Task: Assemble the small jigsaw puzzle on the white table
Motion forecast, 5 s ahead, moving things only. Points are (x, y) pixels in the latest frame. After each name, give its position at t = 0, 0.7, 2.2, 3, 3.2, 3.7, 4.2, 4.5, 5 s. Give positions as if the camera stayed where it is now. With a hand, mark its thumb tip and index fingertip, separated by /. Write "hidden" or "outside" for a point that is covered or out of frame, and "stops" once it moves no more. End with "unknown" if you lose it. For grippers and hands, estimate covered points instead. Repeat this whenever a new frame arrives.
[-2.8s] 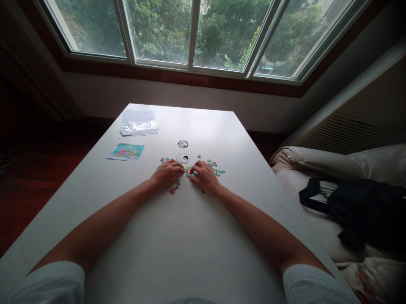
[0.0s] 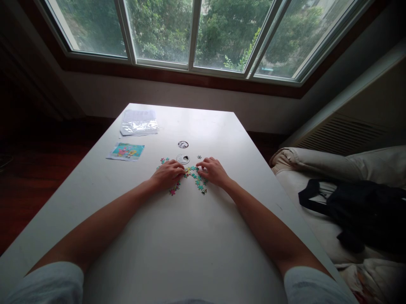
small jigsaw piece: hidden (198, 168) (189, 170) (187, 171) (187, 170) (188, 172) (188, 172) hidden hidden
left hand: (183, 174)/(186, 176) (183, 174)/(186, 176) (181, 175)/(186, 176) (181, 174)/(185, 175) (181, 174)/(185, 175) (181, 174)/(186, 175) (181, 174)/(185, 175) (181, 174)/(185, 175) (185, 185)/(185, 164)
right hand: (198, 171)/(197, 168) (197, 173)/(198, 170) (194, 173)/(188, 170) (191, 174)/(186, 173) (191, 173)/(187, 173) (190, 174)/(187, 174) (190, 176)/(187, 177) (194, 172)/(190, 171) (191, 183)/(195, 165)

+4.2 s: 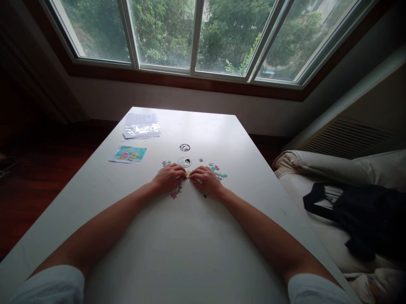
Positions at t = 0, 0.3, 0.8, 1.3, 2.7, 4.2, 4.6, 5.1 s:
bunch of loose puzzle pieces: (171, 179) (171, 179) (171, 179) (168, 173) (166, 166) (169, 163) (171, 161) (172, 160)
bunch of loose puzzle pieces: (212, 176) (212, 176) (212, 176) (205, 176) (205, 171) (203, 167) (198, 164) (198, 164)
left hand: (183, 178)/(187, 179) (183, 177)/(187, 179) (187, 189)/(187, 168) (182, 183)/(180, 167) (175, 168)/(178, 161) (176, 171)/(175, 157) (176, 166)/(179, 155) (179, 166)/(180, 153)
right hand: (192, 180)/(189, 181) (196, 175)/(192, 174) (193, 187)/(197, 169) (197, 181)/(201, 165) (196, 169)/(194, 163) (197, 174)/(201, 158) (193, 170)/(194, 158) (196, 166)/(194, 154)

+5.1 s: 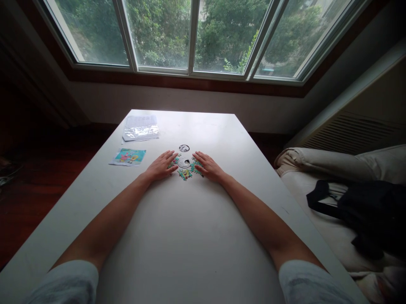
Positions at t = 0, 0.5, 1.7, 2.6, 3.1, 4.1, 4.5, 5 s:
left hand: (178, 167)/(179, 154) (176, 168)/(178, 158) (187, 177)/(187, 174) (180, 170)/(183, 170) (169, 159)/(173, 159) (164, 161)/(166, 153) (162, 164)/(165, 161) (161, 166)/(163, 164)
right hand: (195, 166)/(193, 155) (200, 164)/(198, 159) (208, 166)/(204, 165) (204, 170)/(200, 167) (203, 170)/(201, 166) (199, 172)/(196, 159) stops

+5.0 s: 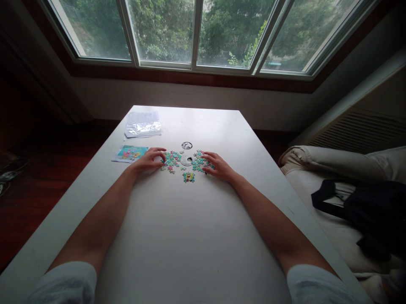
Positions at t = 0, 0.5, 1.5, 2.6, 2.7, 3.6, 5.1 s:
small jigsaw piece: hidden hidden hidden (206, 163) (205, 162) (190, 166) (189, 173)
left hand: (163, 164)/(165, 162) (160, 164)/(163, 164) (170, 160)/(170, 161) (179, 165)/(180, 167) (180, 166)/(181, 168) (187, 166)/(187, 168) (183, 171)/(179, 173)
right hand: (204, 169)/(200, 157) (211, 158)/(207, 153) (210, 166)/(207, 163) (207, 165)/(205, 163) (207, 164)/(205, 163) (191, 168)/(194, 165) (188, 180)/(190, 173)

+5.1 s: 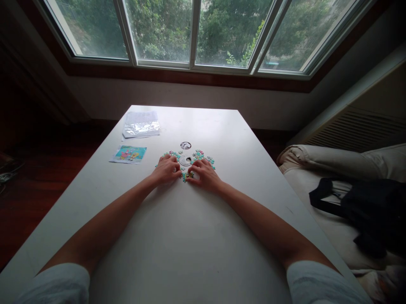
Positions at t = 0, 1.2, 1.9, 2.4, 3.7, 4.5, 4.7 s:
small jigsaw piece: hidden hidden (209, 160) (200, 162) (180, 172) (184, 176) (184, 176)
right hand: (187, 180)/(189, 174) (211, 160)/(208, 158) (210, 162)/(209, 161) (201, 163)/(201, 161) (192, 173)/(193, 175) stops

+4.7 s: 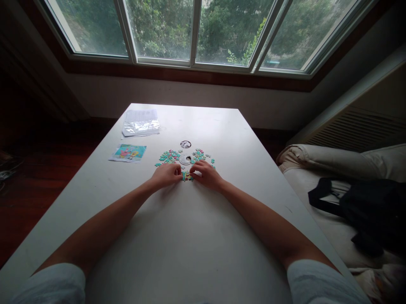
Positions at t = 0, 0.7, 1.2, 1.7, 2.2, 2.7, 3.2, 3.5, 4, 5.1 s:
partly assembled puzzle section: (187, 177) (187, 177) (187, 177) (187, 177) (187, 177) (187, 177) (190, 176) (197, 179) stops
small jigsaw piece: hidden hidden hidden hidden hidden (205, 164) (200, 161) (197, 162) (193, 167) (191, 173)
left hand: (181, 176)/(179, 176) (181, 176)/(176, 176) (184, 169)/(181, 174) (184, 167)/(180, 172) (180, 165)/(177, 170) (181, 166)/(180, 170) (190, 179)/(189, 182) (192, 185)/(194, 187) (189, 185)/(193, 187) (191, 185)/(190, 187)
right hand: (191, 174)/(192, 176) (215, 154)/(213, 153) (210, 157)/(209, 157) (209, 157)/(210, 157) (206, 166)/(203, 164) (206, 167)/(205, 165) (201, 163)/(200, 160) (199, 164)/(197, 162) (197, 169)/(193, 167) (192, 173)/(192, 175)

